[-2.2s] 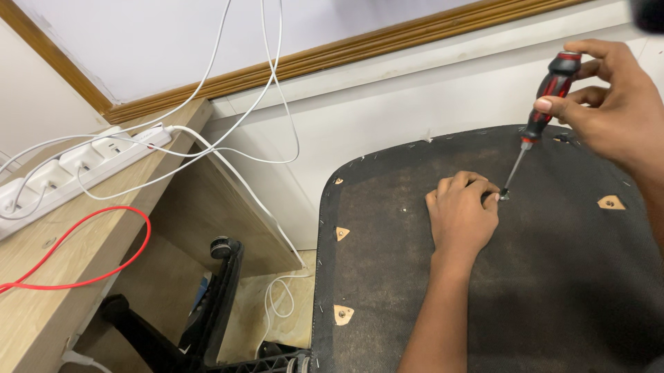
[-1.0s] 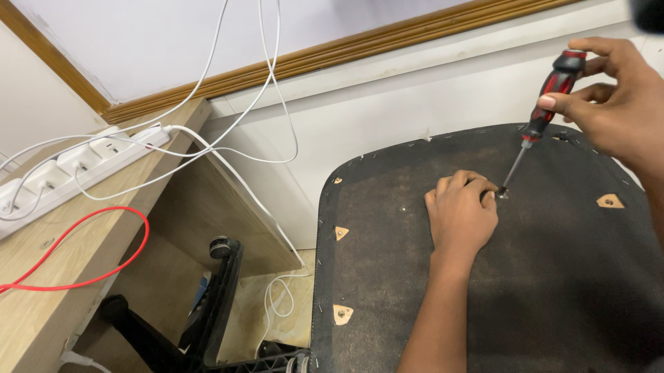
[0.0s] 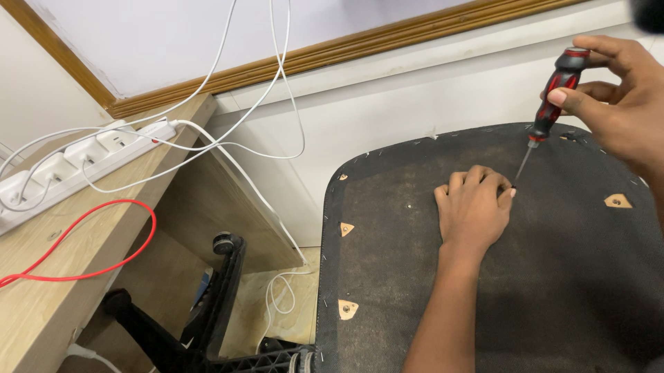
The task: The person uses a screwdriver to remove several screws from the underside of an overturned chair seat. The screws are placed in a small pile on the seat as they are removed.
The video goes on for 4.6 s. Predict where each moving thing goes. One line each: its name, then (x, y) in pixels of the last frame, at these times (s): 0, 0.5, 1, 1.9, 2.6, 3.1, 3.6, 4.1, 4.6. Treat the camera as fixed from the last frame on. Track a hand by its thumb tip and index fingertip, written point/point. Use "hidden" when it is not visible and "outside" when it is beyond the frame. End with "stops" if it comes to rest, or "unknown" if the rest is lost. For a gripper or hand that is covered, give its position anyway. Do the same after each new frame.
left hand: (511, 192)/(506, 190) (509, 190)/(505, 186) (492, 197)/(505, 188) (497, 196)/(507, 192) (455, 158)/(476, 159) (425, 162)/(456, 163) (445, 161)/(467, 172) stops
right hand: (561, 93)/(584, 44) (543, 97)/(562, 42) (538, 103)/(578, 47) (548, 103)/(577, 37) (546, 104)/(567, 52) (537, 104)/(574, 46) (541, 102)/(572, 53) (539, 105)/(574, 59) (532, 110)/(575, 61)

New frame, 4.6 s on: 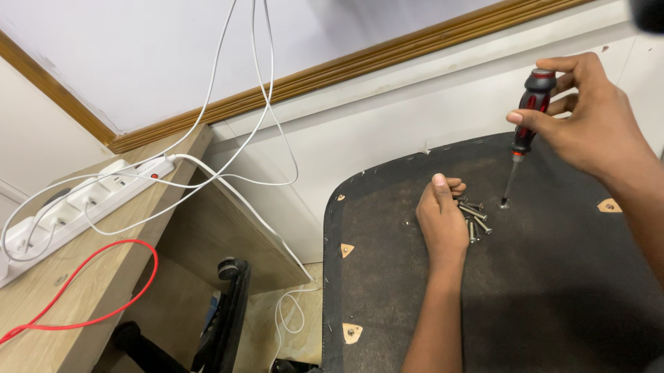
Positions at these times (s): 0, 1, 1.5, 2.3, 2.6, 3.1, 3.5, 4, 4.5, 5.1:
red and black screwdriver: (525, 134) (526, 132) (521, 134) (512, 136) (517, 133) (511, 135) (524, 131) (541, 131) stops
left hand: (437, 175)/(460, 185) (448, 175)/(465, 185) (453, 177)/(465, 185) (443, 174)/(455, 180) (448, 174)/(459, 180) (450, 174)/(464, 184) (450, 175)/(464, 184) (454, 176)/(464, 184) (456, 177)/(467, 185) (442, 177)/(454, 181)
right hand: (516, 118)/(552, 69) (520, 123)/(554, 70) (515, 119)/(536, 58) (508, 128)/(519, 62) (509, 118)/(529, 52) (510, 127)/(532, 69) (515, 123)/(553, 70) (542, 118)/(582, 70) (549, 113)/(584, 62) (548, 113)/(589, 68)

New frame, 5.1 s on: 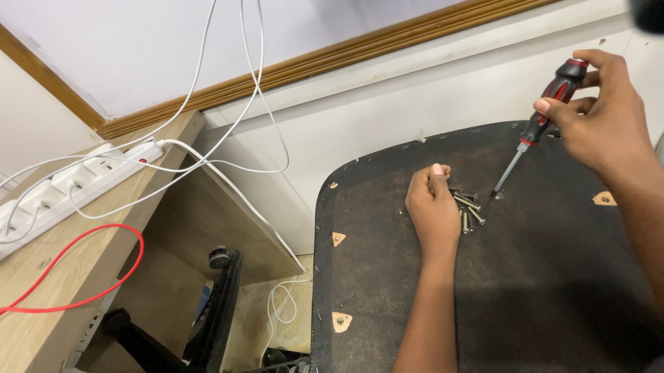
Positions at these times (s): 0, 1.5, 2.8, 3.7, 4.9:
red and black screwdriver: (536, 125) (535, 121) (538, 120) (518, 137) (535, 212)
left hand: (436, 168)/(448, 172) (478, 181)/(483, 176) (478, 178)/(476, 183) (478, 176)/(481, 177) (466, 186)/(469, 180)
right hand: (543, 103)/(584, 58) (534, 106)/(573, 50) (542, 110)/(586, 44) (519, 115)/(546, 70) (505, 171)/(506, 158)

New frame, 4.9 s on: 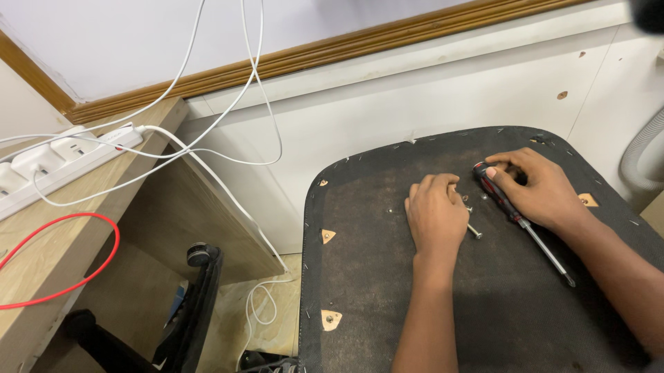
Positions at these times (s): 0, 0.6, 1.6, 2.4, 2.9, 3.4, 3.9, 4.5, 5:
red and black screwdriver: (516, 214) (560, 219) outside (557, 132) (534, 143) (546, 134) (560, 117) (558, 119) (550, 130)
dark metal screw: hidden hidden hidden hidden hidden (490, 187) (485, 188) (476, 189) (496, 193)
left hand: (452, 187)/(455, 181) (489, 179)/(488, 178) (567, 164)/(568, 163) (490, 173)/(489, 169) (494, 178)/(487, 172) (492, 191)/(494, 177) (487, 194)/(485, 178) (474, 191)/(469, 174) (499, 197)/(494, 177)
right hand: (490, 174)/(491, 161) (525, 183)/(530, 163) outside (593, 92)/(609, 52) (539, 129)/(560, 77) (550, 126)/(591, 61) (574, 105)/(637, 38) (572, 106)/(638, 40) (559, 118)/(614, 54)

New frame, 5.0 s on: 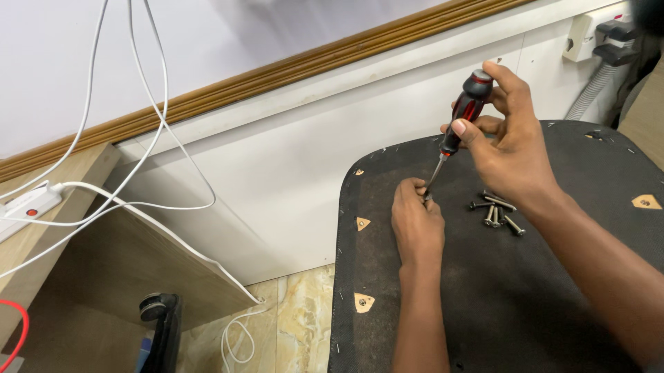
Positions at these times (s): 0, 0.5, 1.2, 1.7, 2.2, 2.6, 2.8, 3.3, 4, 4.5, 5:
red and black screwdriver: (453, 137) (463, 134) (459, 135) (468, 139) (470, 136) (481, 128) (473, 130) (462, 134) (436, 134) (434, 123) (422, 132)
dark metal screw: (425, 199) (428, 195) (426, 192) (425, 204) hidden hidden hidden hidden (409, 206) (406, 205) (386, 214)
left hand: (429, 202)/(421, 184) (431, 202)/(425, 187) (432, 193)/(429, 183) (436, 192)/(433, 181) (430, 194)/(433, 179) (428, 195)/(426, 173) (429, 195)/(424, 175) (423, 195)/(419, 176) (421, 204)/(410, 188) (417, 208)/(410, 195) (391, 215)/(383, 204)
right hand: (458, 124)/(488, 62) (470, 118)/(502, 61) (471, 128)/(491, 70) (471, 121)/(504, 70) (471, 119)/(505, 68) (484, 109)/(524, 63) (477, 112)/(515, 63) (467, 118)/(498, 62) (439, 112)/(456, 62) (444, 95)/(465, 50) (429, 108)/(442, 62)

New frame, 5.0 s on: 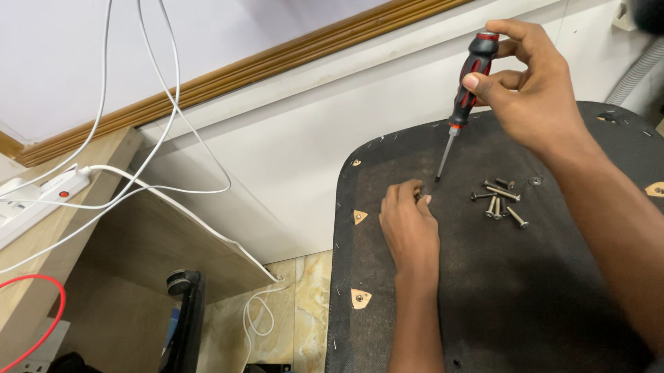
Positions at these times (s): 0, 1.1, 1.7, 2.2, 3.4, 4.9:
red and black screwdriver: (463, 108) (462, 112) (462, 110) (450, 122) stops
left hand: (425, 197)/(417, 185) (426, 197)/(423, 172) (422, 194)/(424, 179) (425, 196)/(419, 172) stops
right hand: (473, 81)/(490, 29) (470, 86)/(489, 32) (472, 85)/(491, 30) (462, 97)/(482, 47) (455, 103)/(469, 49) (462, 98)/(475, 44)

